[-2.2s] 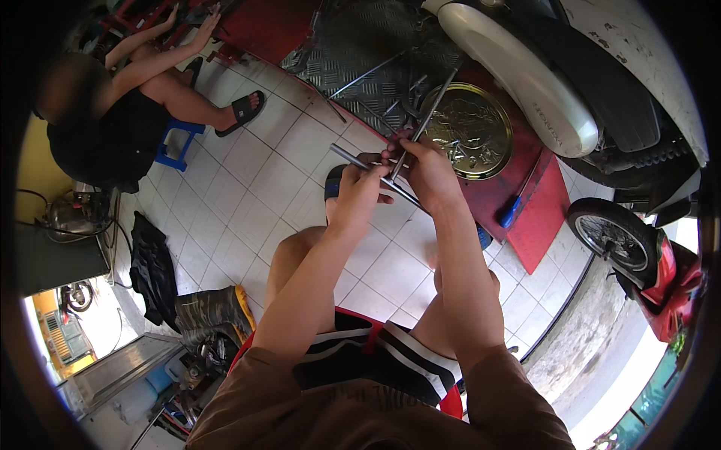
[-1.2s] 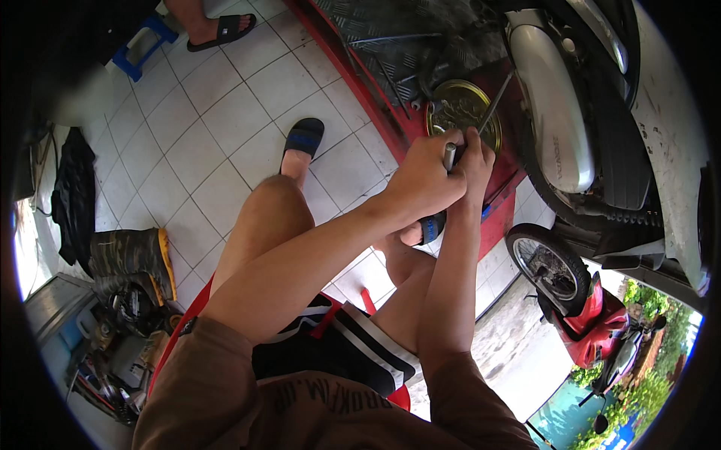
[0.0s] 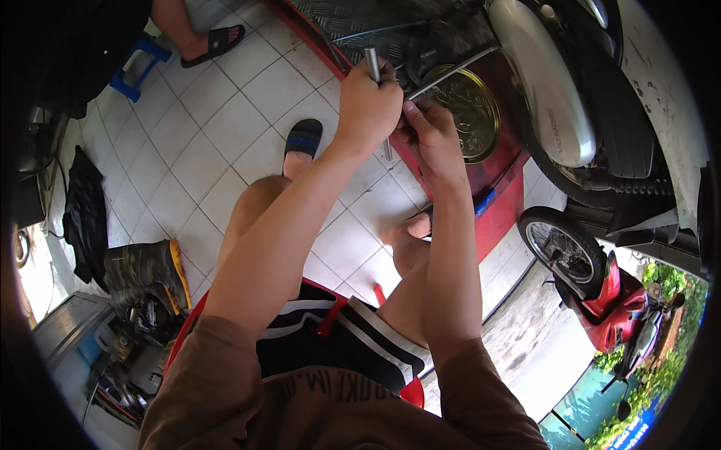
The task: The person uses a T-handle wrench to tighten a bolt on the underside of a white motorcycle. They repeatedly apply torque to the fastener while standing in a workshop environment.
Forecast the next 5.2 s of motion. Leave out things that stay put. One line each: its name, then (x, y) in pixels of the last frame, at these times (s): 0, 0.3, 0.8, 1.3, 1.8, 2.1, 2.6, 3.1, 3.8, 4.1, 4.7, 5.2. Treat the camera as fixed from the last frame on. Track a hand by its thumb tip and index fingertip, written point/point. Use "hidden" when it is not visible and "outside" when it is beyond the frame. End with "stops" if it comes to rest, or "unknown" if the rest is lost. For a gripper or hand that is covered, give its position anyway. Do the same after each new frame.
steel T-handle wrench: (433, 83) (430, 76) (444, 67) (437, 73) (431, 76) (434, 99) (437, 125) (489, 162) (483, 148) (484, 137) (472, 135) (475, 139)
small steel bolt: hidden hidden hidden hidden hidden hidden hidden hidden (431, 103) (431, 77) (420, 60) (423, 61)
left hand: (391, 76)/(391, 78) (432, 155)/(426, 143) (380, 84)/(402, 118) (403, 110)/(398, 100) (385, 110)/(383, 104) (397, 157)/(370, 156) (424, 220)/(407, 214) (431, 126)/(431, 121) (431, 96)/(431, 99) (430, 74)/(432, 76) (427, 54)/(420, 56) (429, 62)/(429, 63)
right hand: (403, 101)/(393, 106) (401, 89)/(390, 94) (420, 79)/(404, 79) (421, 83)/(404, 83) (415, 83)/(401, 90) (406, 104)/(401, 116) (435, 144)/(437, 155) (489, 172)/(487, 179) (490, 168)/(489, 173) (491, 161)/(489, 177) (486, 160)/(487, 181) (489, 161)/(491, 184)

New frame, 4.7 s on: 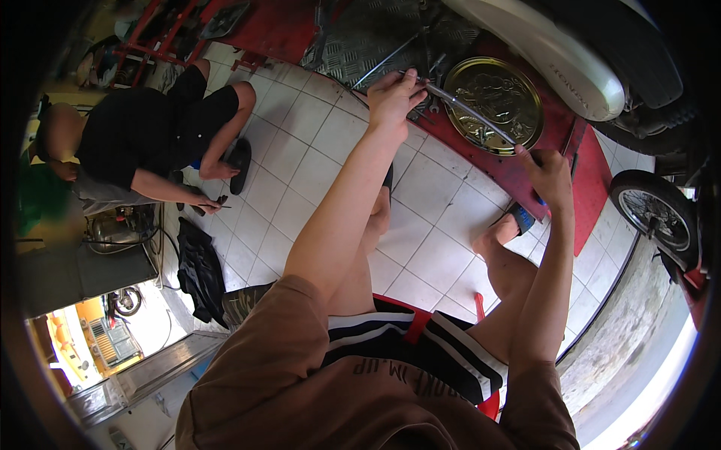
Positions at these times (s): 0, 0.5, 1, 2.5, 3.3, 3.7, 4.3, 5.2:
steel T-handle wrench: (493, 127) (500, 130) (500, 131) (523, 206) (537, 192) (535, 186) (537, 181) (529, 174)
small steel bolt: (413, 79) (418, 77) (419, 78) (573, 126) (574, 110) hidden hidden hidden
left hand: (415, 70)/(413, 75) (424, 76)/(425, 77) (421, 78)/(422, 77) (561, 150)/(569, 136) (565, 138)/(566, 110) (570, 135)/(567, 106) (470, 213)/(473, 206) (476, 232)/(460, 192)
right hand: (518, 148)/(532, 167) (522, 147)/(538, 169) (521, 150)/(533, 164) (493, 241)/(494, 240) (525, 216)/(527, 225) (523, 205)/(522, 214) (538, 177)/(525, 182) (498, 196)/(495, 203)

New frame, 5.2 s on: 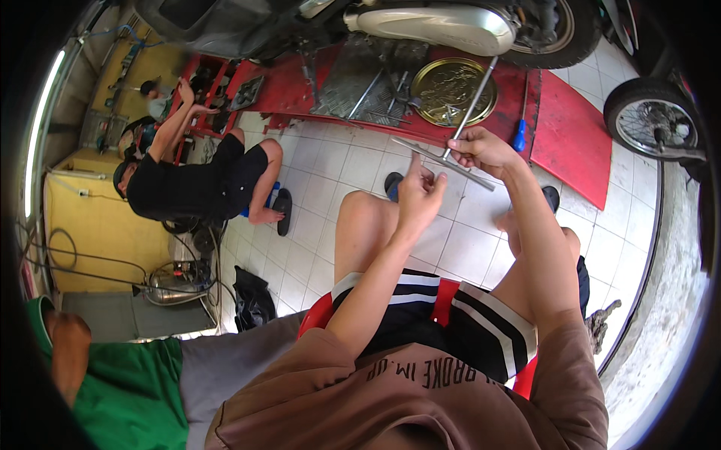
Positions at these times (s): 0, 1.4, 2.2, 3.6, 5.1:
steel T-handle wrench: (466, 116) (468, 111) (468, 110) (474, 112) (521, 129)
left hand: (444, 176)/(423, 153) (445, 182)/(424, 147) (447, 187)/(430, 155) (462, 159)/(448, 133) (449, 105)/(448, 95)
right hand: (447, 141)/(451, 149) (453, 125)/(456, 134) (458, 118)/(459, 128) (463, 120)/(466, 128) (509, 125)/(521, 138)

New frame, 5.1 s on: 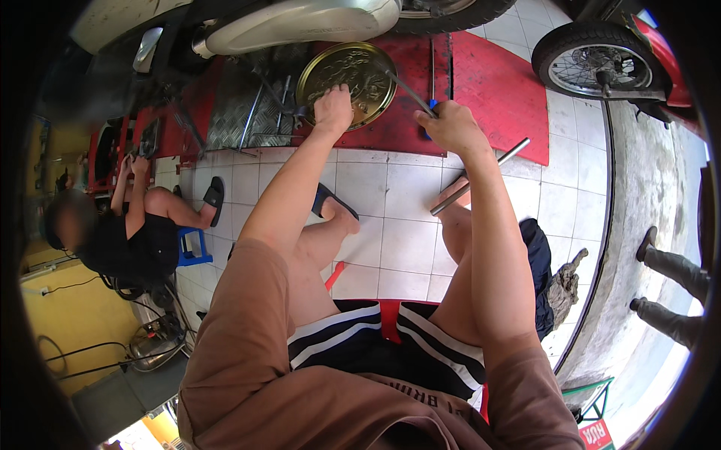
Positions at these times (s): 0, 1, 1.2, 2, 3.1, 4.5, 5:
steel T-handle wrench: (434, 115) (375, 113) (374, 115) (369, 115) (361, 122) (389, 125) (407, 104)
small steel bolt: hidden (285, 93) (284, 90) (282, 92) (274, 91) (405, 4) outside
left hand: (346, 101)/(344, 89) (290, 96)/(295, 94) (289, 95)/(294, 93) (287, 96)/(292, 92) (284, 96)/(290, 92) (398, 30)/(397, 18) (403, 21)/(395, 11)
right hand: (416, 115)/(436, 124) (399, 118)/(422, 130) (397, 119)/(420, 132) (393, 121)/(414, 133) (380, 132)/(396, 143) (372, 153)/(373, 179) (403, 125)/(398, 161)

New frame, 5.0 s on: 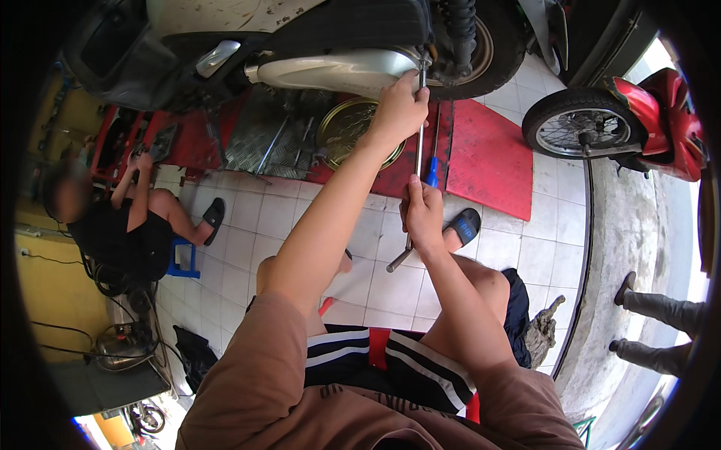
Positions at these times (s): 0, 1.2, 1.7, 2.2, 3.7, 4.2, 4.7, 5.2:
steel T-handle wrench: (419, 157) (410, 155) (406, 151) (409, 149) (423, 148) (420, 150) (418, 151) (408, 151)
left hand: (425, 89)/(420, 79) (442, 282)/(440, 253) (407, 272)/(393, 226) (397, 250)/(361, 205) (417, 252)/(400, 207) (396, 237)/(413, 224) (426, 266)/(412, 224) (404, 252)/(378, 206)
right hand: (415, 173)/(407, 202) (388, 206)/(372, 208) (386, 192)/(375, 196) (392, 174)/(384, 182) (423, 142)/(408, 149) (415, 173)/(398, 182) (413, 178)/(397, 183) (400, 162)/(389, 168)

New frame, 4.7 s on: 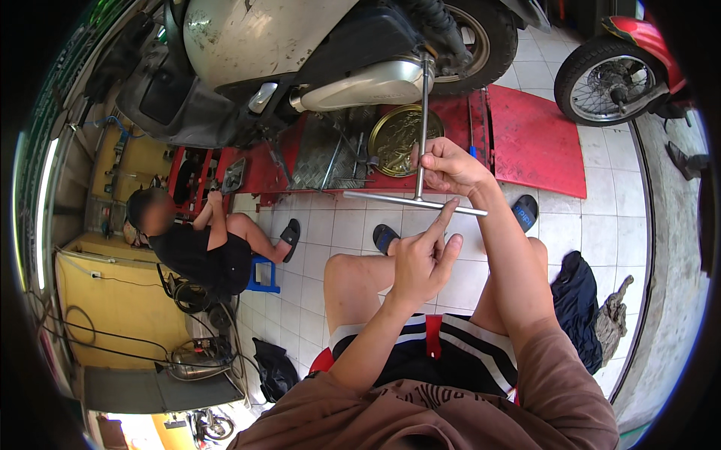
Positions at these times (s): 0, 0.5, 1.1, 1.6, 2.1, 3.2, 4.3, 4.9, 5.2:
steel T-handle wrench: (422, 135) (416, 137) (425, 134) (425, 135) (424, 141) (447, 165) (421, 158) stops
left hand: (448, 233)/(433, 198) (425, 221)/(401, 188) (433, 228)/(424, 214) (422, 193)/(407, 170) (431, 202)/(415, 178) (410, 166)/(406, 164) (362, 148)/(369, 147) (370, 146)/(376, 145) (373, 146)/(378, 144)
right hand: (423, 157)/(415, 167) (414, 148)/(410, 157) (424, 134)/(418, 143) (423, 136)/(417, 144) (420, 142)/(419, 155) (447, 183)/(462, 192) (437, 162)/(460, 176) unknown

